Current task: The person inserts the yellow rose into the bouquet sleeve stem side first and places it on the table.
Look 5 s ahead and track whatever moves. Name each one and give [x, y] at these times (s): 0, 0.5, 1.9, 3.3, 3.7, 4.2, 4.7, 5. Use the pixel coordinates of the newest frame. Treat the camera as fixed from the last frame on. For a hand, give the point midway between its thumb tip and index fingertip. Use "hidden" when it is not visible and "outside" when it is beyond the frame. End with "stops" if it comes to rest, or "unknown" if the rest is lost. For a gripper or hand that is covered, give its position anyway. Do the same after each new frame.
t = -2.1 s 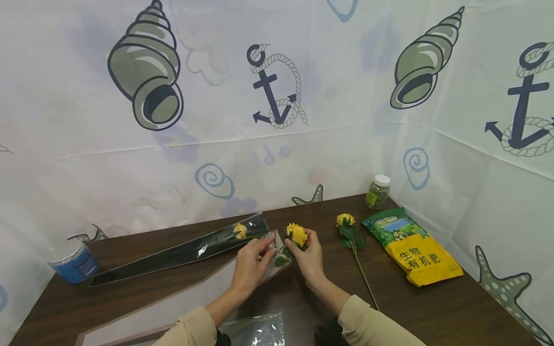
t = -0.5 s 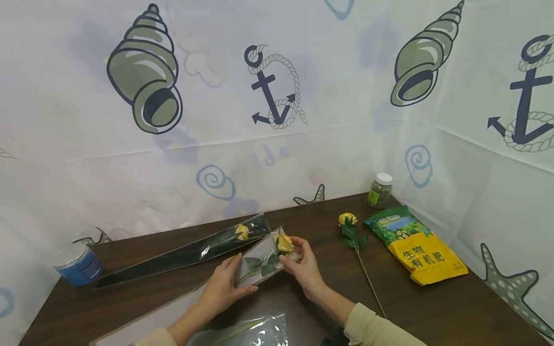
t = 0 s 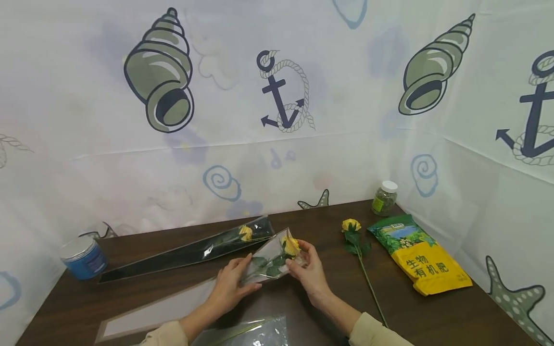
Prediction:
yellow rose: [270, 263] [264, 269] [239, 274] stops
gray bouquet sleeve: [221, 338] [221, 338] [221, 338] [180, 340] [181, 341] [178, 342] [189, 334] [191, 332]
left hand: [250, 269] [250, 269] [224, 282] [251, 334] [251, 329] [252, 327] [255, 320] [264, 308]
right hand: [284, 250] [279, 257] [284, 270] [272, 330] [286, 313] [275, 319] [279, 315] [278, 311]

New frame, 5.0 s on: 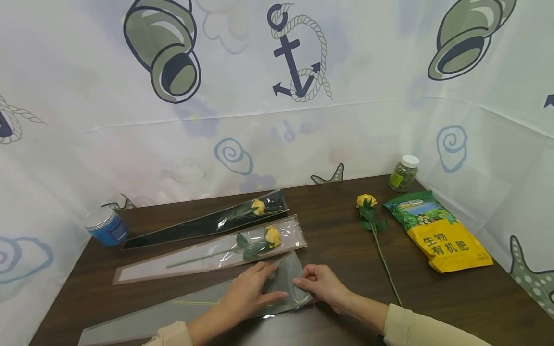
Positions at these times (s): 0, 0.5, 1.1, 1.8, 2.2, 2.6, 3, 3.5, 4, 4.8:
gray bouquet sleeve: [199, 307] [202, 306] [207, 298] [208, 292] [208, 292] [205, 298] stops
left hand: [276, 279] [283, 271] [284, 269] [280, 267] [282, 272] [281, 275] [281, 274] [283, 274] [287, 273] [281, 268]
right hand: [289, 282] [286, 277] [289, 274] [289, 272] [288, 274] [288, 275] [288, 273] [289, 270] stops

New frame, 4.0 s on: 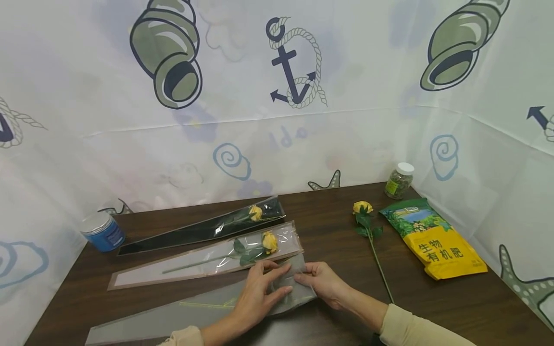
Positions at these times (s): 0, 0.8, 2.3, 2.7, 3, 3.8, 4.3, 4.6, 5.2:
gray bouquet sleeve: [203, 308] [201, 306] [197, 290] [197, 290] [195, 294] [196, 295] [197, 298] [197, 299] [202, 293]
yellow rose: [369, 231] [369, 231] [362, 229] [353, 208] [364, 202] [369, 208] [375, 213] [375, 214] [369, 221]
left hand: [283, 278] [277, 273] [270, 271] [269, 269] [269, 268] [281, 287] [281, 283] [280, 280] [280, 272]
right hand: [284, 276] [285, 274] [356, 245] [340, 224] [345, 217] [347, 223] [351, 227] [351, 228] [341, 236]

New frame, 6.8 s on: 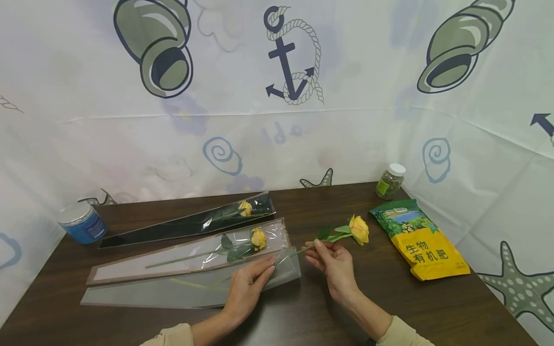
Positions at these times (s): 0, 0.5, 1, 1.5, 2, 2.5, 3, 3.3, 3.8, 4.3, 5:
yellow rose: [332, 237] [320, 240] [317, 243] [314, 244] [308, 247] [306, 249] [302, 245] [303, 247] [303, 247] [303, 248] [298, 249]

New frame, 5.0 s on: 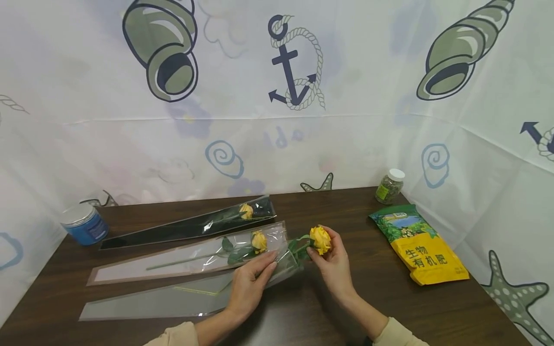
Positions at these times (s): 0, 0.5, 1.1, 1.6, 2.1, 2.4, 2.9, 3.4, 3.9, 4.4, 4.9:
yellow rose: [298, 251] [288, 259] [290, 263] [290, 264] [291, 265] [291, 266] [292, 266] [288, 265] [285, 266] [283, 268] [279, 271]
left hand: [270, 258] [272, 259] [277, 263] stops
right hand: [305, 239] [296, 248] [296, 249] [298, 253] [300, 249] [299, 249] [298, 248] [300, 249] [297, 252] [296, 253] [288, 262]

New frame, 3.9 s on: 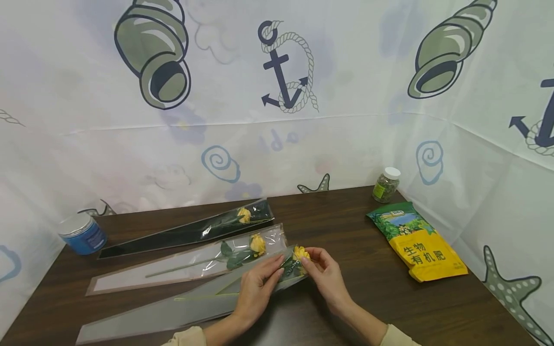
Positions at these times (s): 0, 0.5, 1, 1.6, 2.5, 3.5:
yellow rose: [284, 268] [282, 270] [278, 273] [275, 274] [272, 277] [256, 291]
left hand: [277, 263] [276, 263] [278, 263] [269, 269] [260, 280] [255, 288]
right hand: [296, 254] [294, 255] [287, 264] [291, 262] [290, 265] [280, 284]

